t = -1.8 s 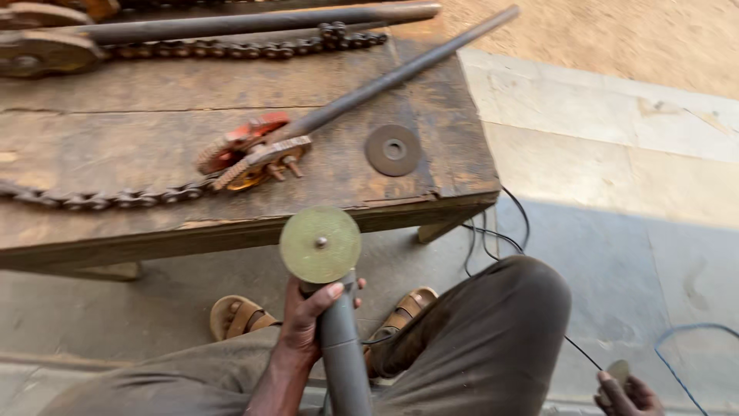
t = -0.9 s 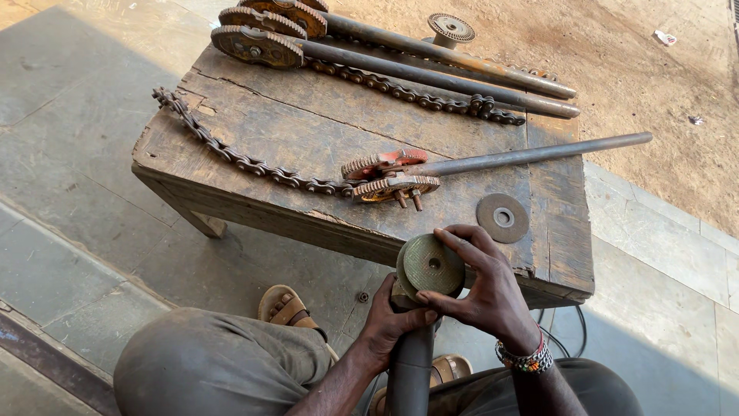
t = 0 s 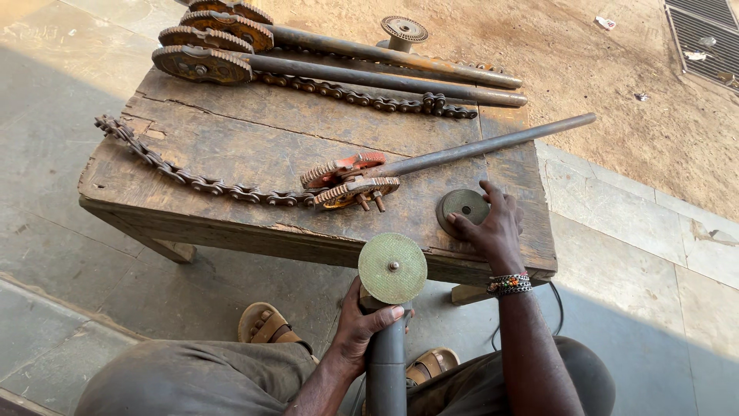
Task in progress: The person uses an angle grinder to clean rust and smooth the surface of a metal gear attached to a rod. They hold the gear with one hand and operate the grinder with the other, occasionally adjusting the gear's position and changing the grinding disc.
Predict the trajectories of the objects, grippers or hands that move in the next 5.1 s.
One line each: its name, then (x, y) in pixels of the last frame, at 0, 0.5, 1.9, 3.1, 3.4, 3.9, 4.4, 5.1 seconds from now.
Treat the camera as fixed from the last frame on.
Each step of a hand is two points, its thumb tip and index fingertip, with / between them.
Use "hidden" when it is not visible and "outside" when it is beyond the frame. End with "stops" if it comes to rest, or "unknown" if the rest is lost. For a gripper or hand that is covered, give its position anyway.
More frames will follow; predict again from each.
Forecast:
angle grinder with green disc: (387, 327) (385, 329) (358, 316) (380, 327) stops
small worn green grinding disc: (465, 209) (473, 217) (397, 328) hidden hidden hidden hidden hidden
brown grinding disc: (446, 215) (457, 228) hidden hidden hidden hidden hidden hidden
grinder lock nut: (341, 303) hidden hidden (411, 231) (398, 235) (386, 245) (389, 247) (392, 249)
left hand: (399, 313)/(386, 272) (396, 305)/(385, 264) (365, 300)/(351, 280) (394, 298)/(386, 263) stops
right hand: (452, 221)/(483, 183) (458, 218)/(470, 191) (363, 329)/(364, 322) (410, 248)/(407, 223) (400, 252)/(402, 233) (393, 269)/(394, 256) (397, 271)/(390, 242) (397, 269)/(394, 243)

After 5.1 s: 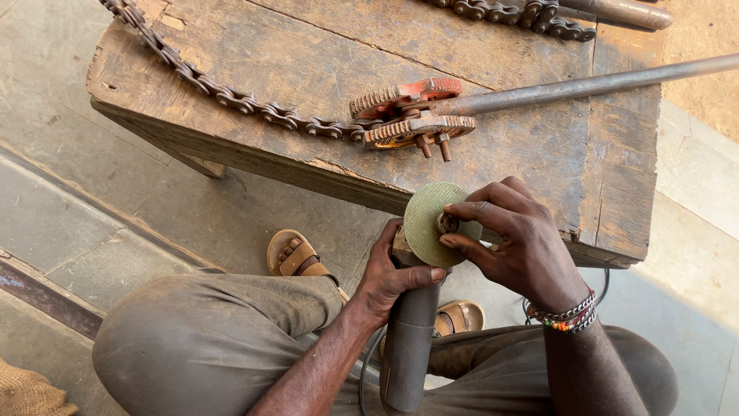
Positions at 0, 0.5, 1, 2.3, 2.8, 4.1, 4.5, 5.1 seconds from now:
angle grinder with green disc: (415, 300) (413, 302) (416, 302) (409, 248) (410, 245) (430, 268) (402, 288) (590, 253)
grinder lock nut: (448, 223) (448, 227) (454, 230) hidden hidden hidden (387, 210) (684, 198)
left hand: (438, 276)/(424, 225) (438, 277)/(426, 225) (440, 282)/(429, 227) (429, 261)/(400, 206) (397, 228)/(403, 204) (456, 278)/(412, 219) (413, 268)/(369, 196) (557, 349)/(521, 267)
right hand: (447, 244)/(449, 211) (451, 246)/(442, 218) (449, 258)/(478, 234) (403, 267)/(420, 200) (419, 264)/(442, 206) (446, 265)/(468, 214) (452, 273)/(489, 177) (572, 303)/(546, 234)

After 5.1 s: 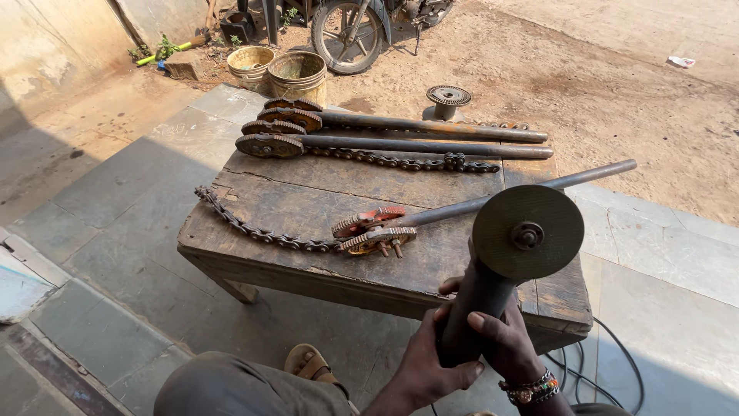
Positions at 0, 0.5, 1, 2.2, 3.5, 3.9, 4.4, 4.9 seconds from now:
angle grinder with green disc: (487, 287) (478, 282) (513, 270) (460, 264) (458, 250) stops
grinder lock nut: (527, 236) (467, 219) (526, 193) (446, 201) (428, 204) stops
chain pipe wrench with red toothed jaws: (375, 230) (375, 230) (375, 230) (385, 256) (397, 245) stops
left hand: (482, 367)/(459, 314) (486, 378)/(481, 351) (516, 378)/(509, 358) (358, 277)/(352, 236) (378, 260)/(364, 220) stops
right hand: (470, 319)/(460, 280) (526, 283)/(466, 267) (554, 276)/(487, 272) (442, 267)/(456, 263) (441, 253)/(462, 240) stops

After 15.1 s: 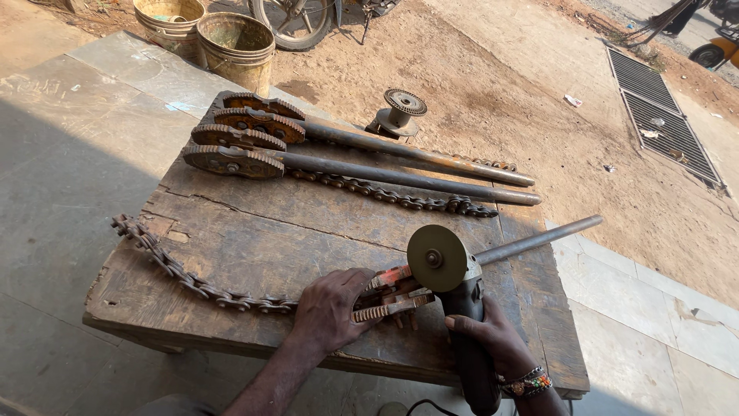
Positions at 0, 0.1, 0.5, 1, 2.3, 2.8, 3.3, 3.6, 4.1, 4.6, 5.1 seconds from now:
angle grinder with green disc: (462, 306) (463, 307) (462, 306) (461, 305) (475, 317) (418, 275) (425, 296) (501, 336) (471, 333) (469, 334) (476, 332)
grinder lock nut: (433, 258) (434, 260) (432, 258) (429, 257) (456, 260) (432, 252) (408, 245) (492, 278) (447, 276) (440, 278) (451, 275)
chain pipe wrench with red toothed jaws: (389, 294) (390, 293) (388, 291) (388, 292) (396, 296) (391, 288) (387, 279) (411, 299) (386, 309) (387, 310) (394, 301)
right hand: (453, 321)/(463, 304) (453, 321)/(463, 305) (452, 321)/(463, 304) (449, 321)/(462, 300) (468, 328)/(476, 306) (413, 310)/(414, 296) (432, 322)/(429, 298) (489, 343)/(492, 325) (461, 347)/(466, 322) (462, 348)/(469, 325) (468, 346)/(474, 323)

